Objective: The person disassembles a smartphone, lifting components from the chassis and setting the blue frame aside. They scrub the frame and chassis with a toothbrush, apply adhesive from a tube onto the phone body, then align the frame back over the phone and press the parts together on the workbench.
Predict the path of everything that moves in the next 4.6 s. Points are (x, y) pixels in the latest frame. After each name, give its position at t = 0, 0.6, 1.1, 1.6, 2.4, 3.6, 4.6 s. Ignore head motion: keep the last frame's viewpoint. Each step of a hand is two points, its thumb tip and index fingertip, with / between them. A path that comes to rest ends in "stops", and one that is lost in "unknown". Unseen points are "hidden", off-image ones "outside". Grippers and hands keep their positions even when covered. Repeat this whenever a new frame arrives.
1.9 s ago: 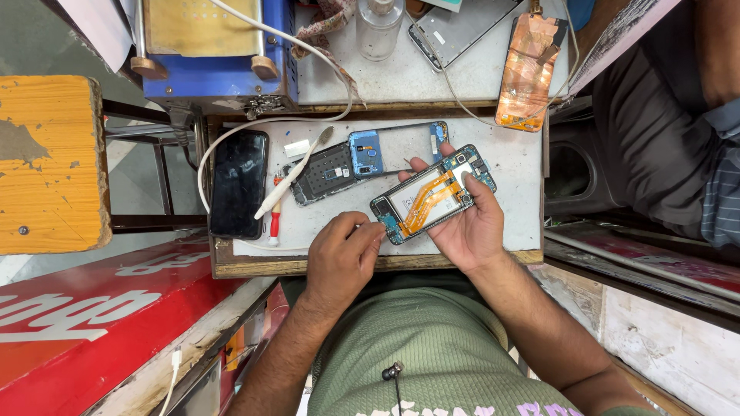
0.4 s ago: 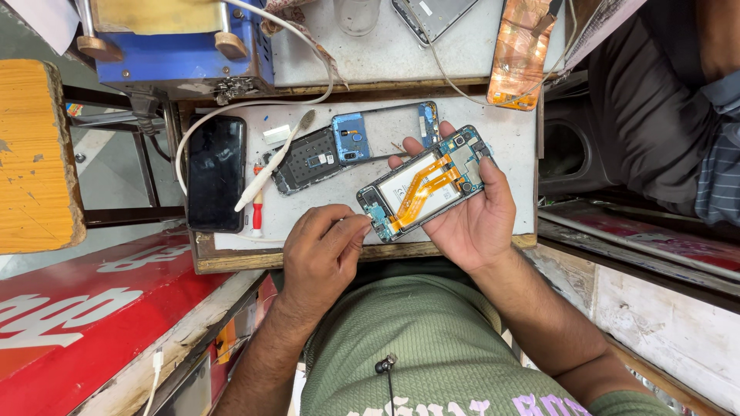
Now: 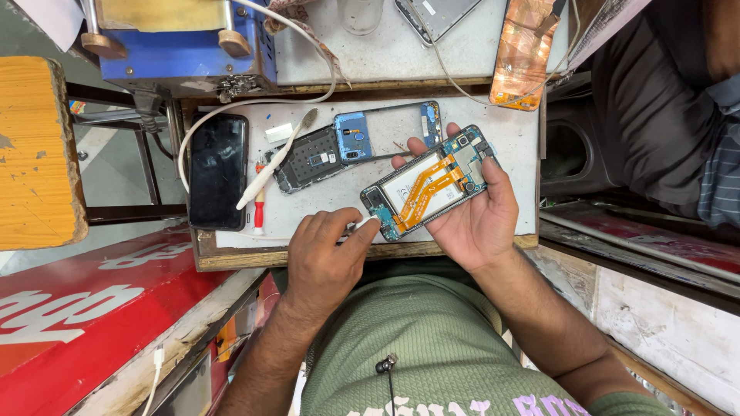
opened smartphone with orange flex cables: (429, 184) (432, 183) (434, 181) (440, 185) (457, 175) (451, 183) (407, 212)
left hand: (365, 233)/(374, 219) (376, 232)/(375, 218) (379, 229)/(376, 215) (384, 227)/(380, 214) (369, 215)/(361, 197) (465, 223)/(450, 154) (370, 196)/(436, 201)
right hand: (488, 158)/(449, 128) (491, 159)/(441, 137) (489, 161)/(439, 137) (407, 223)/(414, 159) (413, 220)/(434, 149) (406, 250)/(397, 217) (437, 199)/(434, 167)

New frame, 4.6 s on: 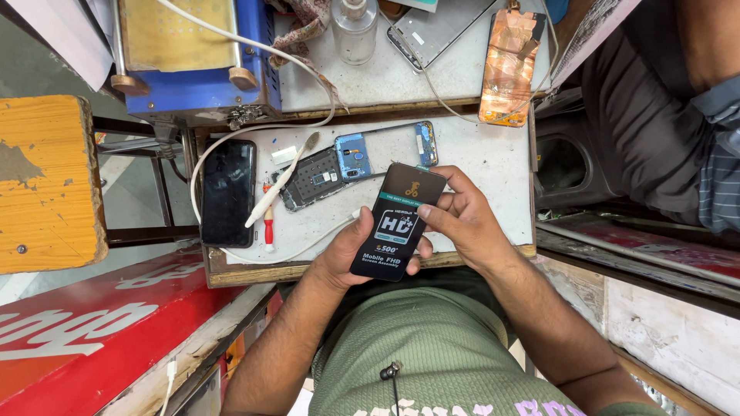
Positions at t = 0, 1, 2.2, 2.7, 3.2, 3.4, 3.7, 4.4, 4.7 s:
opened smartphone with orange flex cables: (398, 222) (423, 204) (420, 179) (426, 177) (422, 198) (422, 202) (418, 212) (425, 215) (425, 213)
white charging cable: (236, 133) (236, 133) (220, 141) (227, 138) (233, 140) stops
left hand: (361, 207)/(423, 211) (408, 199)/(415, 160) (370, 238)/(369, 222) (375, 232)/(371, 216) (366, 222)/(359, 205) (378, 225)/(380, 209) (374, 231)/(378, 215) (380, 231)/(383, 215) (382, 229)/(385, 214)
right hand: (425, 209)/(422, 180) (428, 231)/(442, 164) (426, 198)/(444, 148) (424, 198)/(450, 153) (418, 218)/(448, 173) (418, 225)/(449, 180) (457, 208)/(456, 194) (463, 197)/(461, 198) (465, 195)/(462, 198)

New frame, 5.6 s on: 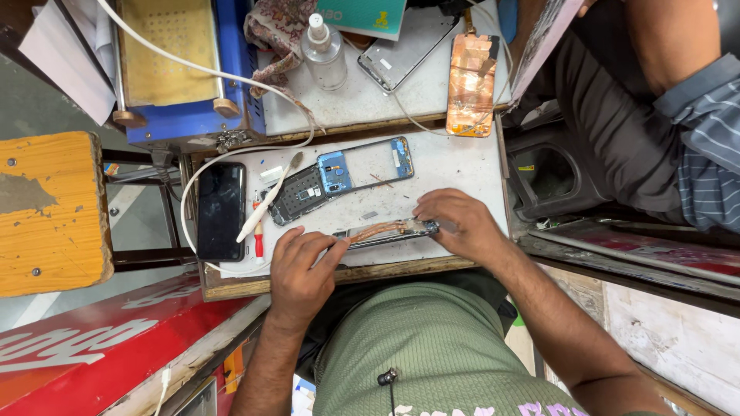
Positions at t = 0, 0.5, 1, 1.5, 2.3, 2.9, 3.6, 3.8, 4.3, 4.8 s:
opened smartphone with orange flex cables: (385, 233) (353, 224) (348, 238) (352, 250) (349, 252) (335, 261) (343, 241) (346, 238) (340, 236) (339, 242)
white charging cable: (230, 154) (222, 155) (216, 158) stops
left hand: (332, 249)/(344, 239) (296, 241)/(305, 229) (298, 260)/(304, 250) (314, 279)/(321, 271) (312, 281)/(317, 274) (312, 280)/(315, 273) (304, 264)/(308, 255) (301, 260)/(307, 252) (295, 258)/(302, 248) (297, 266)/(304, 256)
right hand: (426, 229)/(420, 217) (392, 221)/(385, 206) (392, 230)/(380, 221) (389, 237)/(369, 224) (299, 207)/(300, 200) (325, 243)/(311, 241) (394, 224)/(395, 201) (387, 229)/(386, 201) (376, 235)/(372, 198) (355, 215)/(358, 212)

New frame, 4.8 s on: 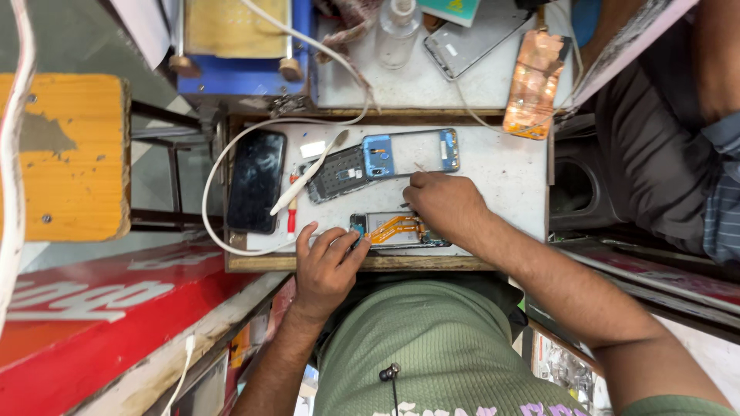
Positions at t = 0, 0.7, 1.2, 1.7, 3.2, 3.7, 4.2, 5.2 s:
opened smartphone with orange flex cables: (399, 230) (393, 229) (403, 213) stops
left hand: (354, 249)/(364, 239) (350, 250)/(361, 239) (364, 237)/(371, 228) (366, 249)/(369, 233) (338, 252)/(340, 241) (330, 258)/(331, 245) (349, 253)/(352, 241) (416, 291)/(406, 245)
right hand: (416, 204)/(418, 202) (403, 238)/(392, 202) (434, 231)/(423, 221) (447, 237)/(443, 225) unknown

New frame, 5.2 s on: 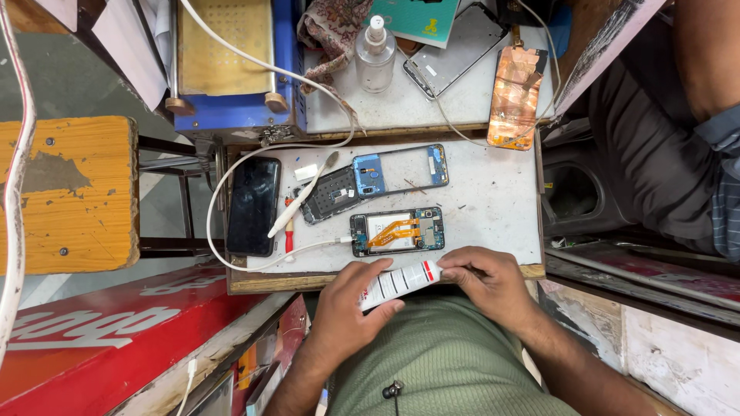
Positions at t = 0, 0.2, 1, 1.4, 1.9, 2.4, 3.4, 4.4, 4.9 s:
white adhesive tube with red band: (400, 282) (400, 283) (314, 241) (297, 227) (292, 234) (289, 235) (302, 228) (307, 226) (280, 231)
small white tube cap: (450, 268) (456, 270) (491, 218) stops
left hand: (399, 307)/(387, 261) (390, 305)/(381, 262) (305, 249)/(306, 232) (291, 231)/(287, 220) (284, 237)/(281, 227) (280, 239)/(279, 228) (299, 230)/(293, 218) (304, 228)/(297, 218) (272, 234)/(270, 224)
right hand: (447, 272)/(443, 263) (459, 275)/(453, 270) (484, 222)/(485, 211) (432, 228)/(430, 217) (356, 221)/(359, 212) (351, 221)/(353, 216) (354, 225)/(355, 218) (359, 223)/(358, 216) (359, 216)/(356, 209)

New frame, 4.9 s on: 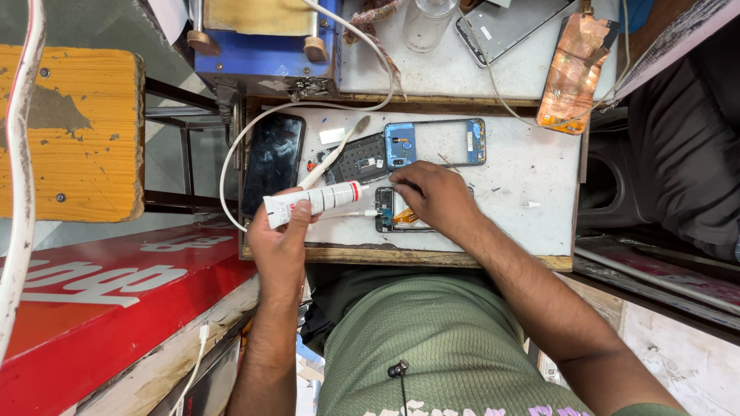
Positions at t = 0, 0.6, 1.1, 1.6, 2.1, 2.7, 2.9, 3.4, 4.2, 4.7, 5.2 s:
white adhesive tube with red band: (313, 201) (300, 203) (301, 205) (343, 221) (451, 271) (475, 281) (471, 285) (459, 267) (440, 259) stops
small white tube cap: (533, 205) (533, 205) (533, 205) (533, 205) (533, 205) (533, 205) (533, 205) (541, 253) (518, 246) stops
left hand: (306, 203)/(302, 192) (287, 204)/(287, 194) (286, 208)/(287, 196) (316, 228)/(325, 208) (432, 280)/(438, 264) (463, 296)/(473, 267) (460, 305)/(468, 273) (453, 280)/(459, 258) (427, 266)/(434, 246) stops
right hand: (398, 191)/(395, 183) (405, 197)/(386, 187) (410, 198)/(384, 185) (434, 212)/(425, 192) (515, 266)/(506, 256) (597, 222)/(595, 224) (548, 224)/(559, 203) (547, 258)/(553, 248) (537, 250)/(517, 243) (533, 250)/(512, 243) (529, 253)/(518, 244)

